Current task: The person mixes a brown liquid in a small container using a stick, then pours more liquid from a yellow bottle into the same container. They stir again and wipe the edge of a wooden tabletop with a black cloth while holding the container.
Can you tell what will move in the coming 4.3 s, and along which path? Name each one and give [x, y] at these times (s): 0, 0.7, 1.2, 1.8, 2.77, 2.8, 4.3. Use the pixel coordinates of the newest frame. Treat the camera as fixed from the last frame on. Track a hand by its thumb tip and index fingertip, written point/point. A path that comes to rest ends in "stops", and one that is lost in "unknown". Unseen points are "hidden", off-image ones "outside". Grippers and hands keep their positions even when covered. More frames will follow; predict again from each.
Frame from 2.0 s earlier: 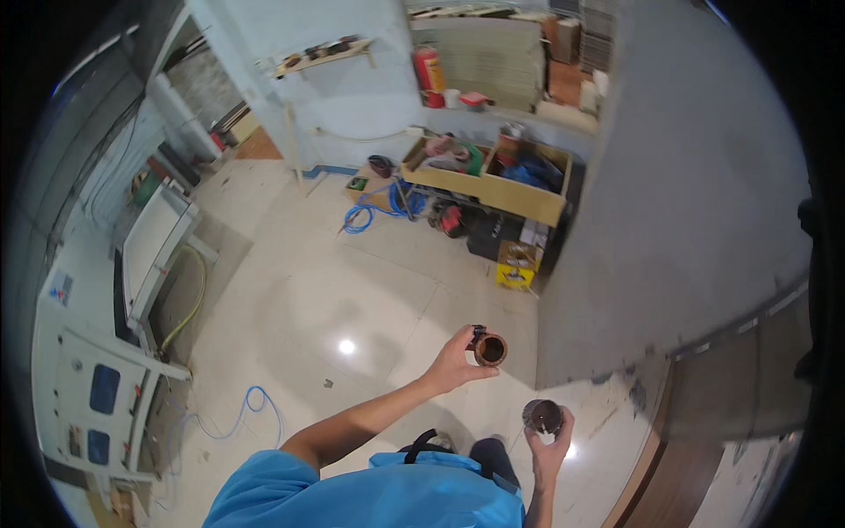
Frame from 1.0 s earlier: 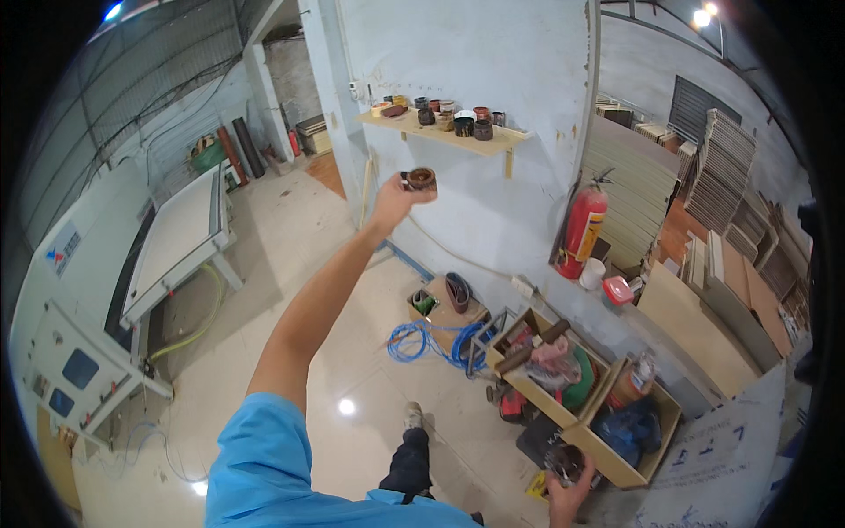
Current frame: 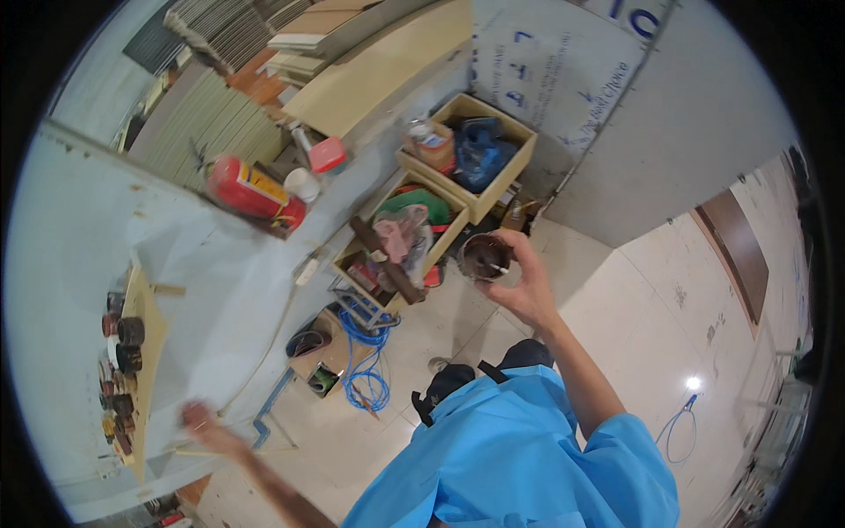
mixing cup of brown liquid: [485, 259] [704, 296] [717, 221] [710, 177] [687, 115] [687, 113] [666, 72]
grey metal cabinet door: [687, 145] [687, 145] [687, 145] [687, 145] [657, 72] [657, 72] [627, 22]
grey metal cabinet door with latch: [678, 99] [678, 99] [678, 99] [678, 99] [682, 84] [685, 83] [619, 60]
left hand: [192, 411]/[184, 403] [698, 316]/[705, 280] [717, 235]/[720, 212] [714, 190]/[707, 167] [693, 125]/[682, 106] [693, 124]/[682, 104] [675, 87]/[661, 66]
right hand: [482, 288]/[490, 242] [701, 319]/[718, 285] [729, 315]/[734, 314] [736, 181]/[735, 179] [726, 118]/[719, 118] [725, 122]/[719, 123] [652, 81]/[651, 83]

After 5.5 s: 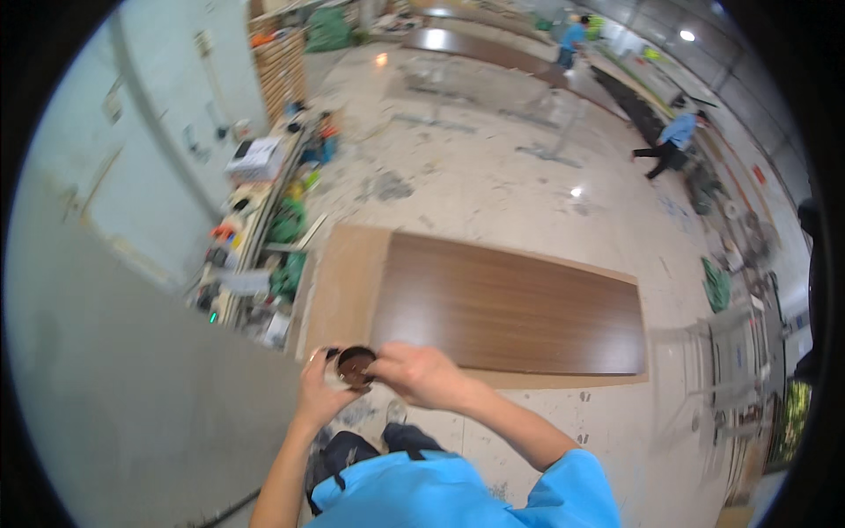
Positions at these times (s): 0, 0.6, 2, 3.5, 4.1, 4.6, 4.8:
mixing cup of brown liquid: [354, 367] [374, 219] [385, 63] [344, 88] [338, 107] [335, 76] [340, 75]
thin stirring stick: [364, 372] [380, 220] [392, 61] [349, 192] stops
left hand: [368, 387]/[345, 350] [376, 235]/[370, 208] [385, 67]/[382, 60] [352, 86]/[338, 91] [346, 103]/[331, 110] [345, 75]/[328, 76] [350, 74]/[333, 75]
right hand: [384, 382]/[372, 372] [384, 214]/[382, 205] [393, 51]/[393, 50] [336, 77]/[334, 79] [344, 87]/[348, 88] [359, 73]/[360, 74] [363, 72]/[364, 73]

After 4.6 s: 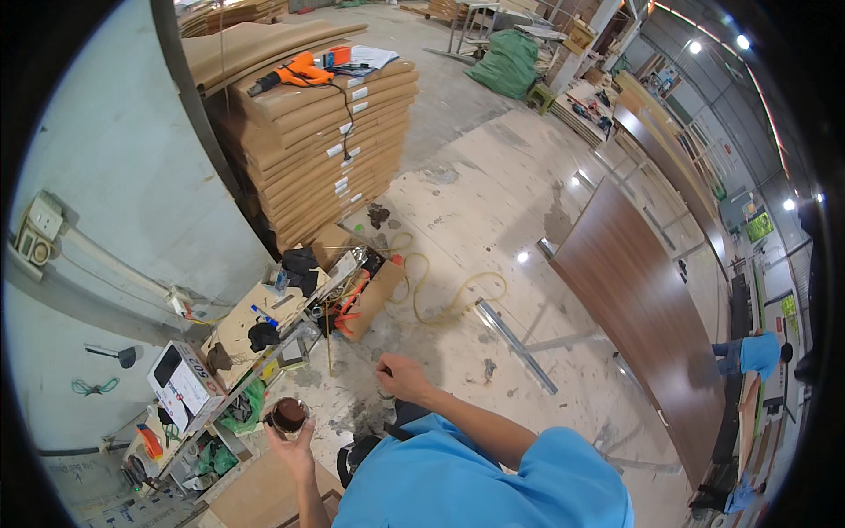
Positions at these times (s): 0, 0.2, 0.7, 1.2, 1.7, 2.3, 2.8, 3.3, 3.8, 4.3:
mixing cup of brown liquid: [288, 417] [305, 408] [336, 384] [352, 398] [347, 440] [314, 515] outside outside [239, 521] outside
left hand: [310, 423]/[276, 405] [328, 416]/[294, 394] [353, 395]/[322, 375] [373, 406]/[337, 392] [368, 441]/[331, 437] [334, 516]/[300, 515] outside [234, 524]/outside [238, 515]/[236, 520] outside
right hand: [377, 374]/[381, 371] [388, 372]/[394, 369] [414, 349]/[424, 357] [409, 345]/[425, 348] [369, 355]/[386, 354] [341, 458]/[347, 453] [285, 473]/[290, 466] [215, 477]/[215, 470] [204, 487]/[200, 480] [206, 492]/[198, 484]

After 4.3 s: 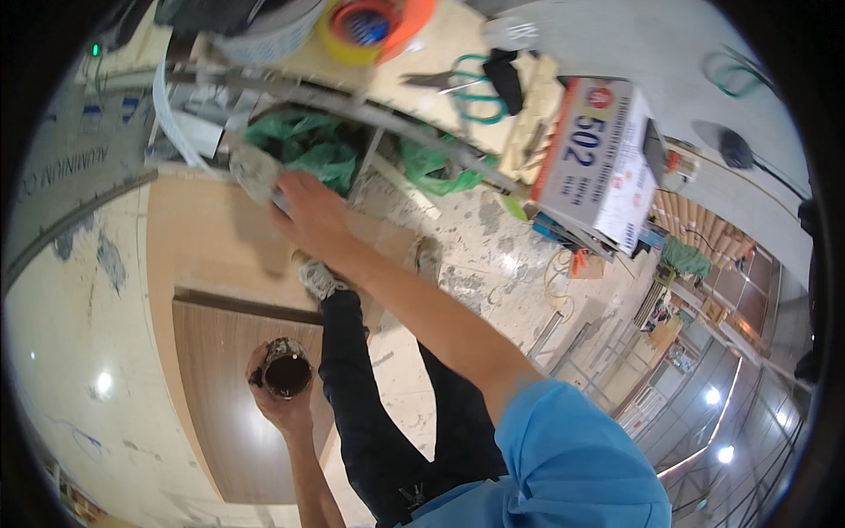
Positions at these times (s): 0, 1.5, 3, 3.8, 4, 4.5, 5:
mixing cup of brown liquid: [285, 371] [634, 327] [665, 339] [663, 345] [660, 347] stops
clear plastic bottle: [259, 174] [644, 231] [681, 415] stops
left hand: [311, 370]/[262, 349] [628, 337]/[643, 305] [653, 343]/[675, 325] [649, 349]/[673, 331] [647, 351]/[670, 335] [645, 355]/[668, 337] [642, 354]/[664, 338]
right hand: [273, 213]/[279, 182] [628, 225]/[638, 214] [676, 403]/[658, 400] [677, 402]/[664, 399] [676, 405]/[664, 399] stops

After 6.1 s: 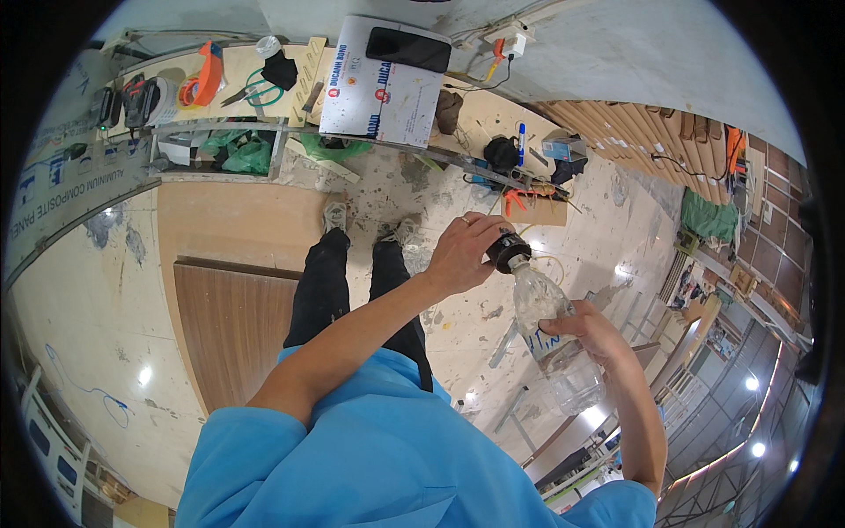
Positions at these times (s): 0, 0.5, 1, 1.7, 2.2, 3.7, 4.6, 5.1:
mixing cup of brown liquid: [507, 252] [504, 255] [503, 253] [502, 250] [503, 250] [446, 179] [487, 206] [498, 253]
thin stirring stick: hidden hidden hidden hidden hidden [469, 168] [502, 193] [514, 266]
clear plastic bottle: [554, 339] [553, 340] [553, 338] [554, 333] [555, 332] [525, 170] [520, 123] [520, 123]
left hand: [493, 260]/[509, 232] [489, 263]/[505, 235] [488, 262]/[504, 233] [486, 259]/[502, 229] [486, 259]/[503, 229] [453, 196]/[440, 155] [489, 234]/[487, 183] [489, 282]/[501, 231]
right hand: [542, 324]/[540, 316] [541, 326]/[540, 316] [540, 326]/[537, 316] [539, 322]/[541, 309] [540, 320]/[538, 308] [506, 178]/[527, 161] [528, 216]/[535, 194] [529, 292]/[538, 285]

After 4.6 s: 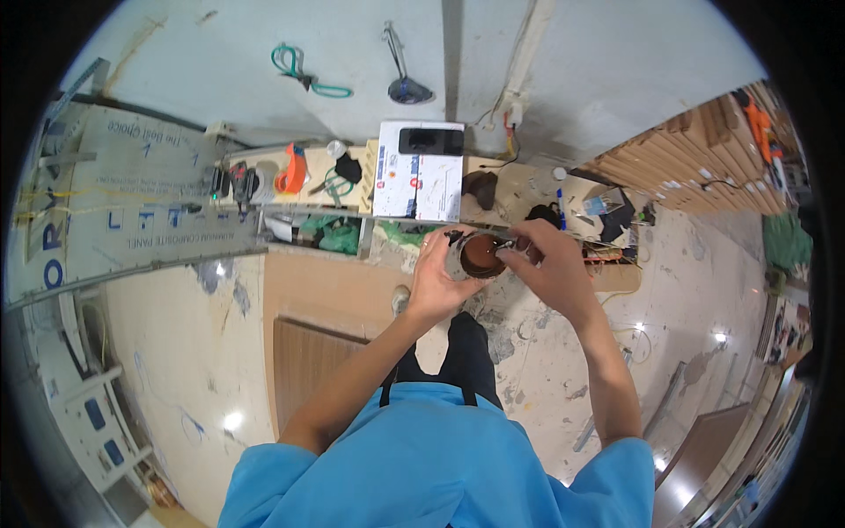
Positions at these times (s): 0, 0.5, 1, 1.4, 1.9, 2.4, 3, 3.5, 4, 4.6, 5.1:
mixing cup of brown liquid: [477, 255] [466, 284] [517, 339] [522, 361] [520, 363] [521, 369] [517, 382] [509, 383] [511, 386] [513, 387] [505, 376]
thin stirring stick: [502, 246] [488, 296] [534, 349] [535, 368] [540, 365] [535, 380] [534, 389] [524, 388] [516, 392] [525, 399] [506, 382]
left hand: [486, 279]/[471, 235] [468, 312]/[459, 263] [504, 364]/[513, 313] [509, 378]/[522, 334] [507, 378]/[524, 337] [505, 385]/[523, 346] [503, 396]/[521, 360] [497, 400]/[515, 367] [501, 403]/[518, 368] [500, 400]/[518, 366] [496, 396]/[513, 361]
right hand: [510, 256]/[515, 236] [481, 308]/[484, 300] [533, 362]/[539, 360] [532, 384]/[539, 383] [537, 386]/[541, 387] [535, 395]/[540, 399] [528, 415]/[532, 415] [524, 416]/[530, 418] [518, 418]/[523, 419] [519, 417]/[523, 417] [512, 414]/[517, 411]

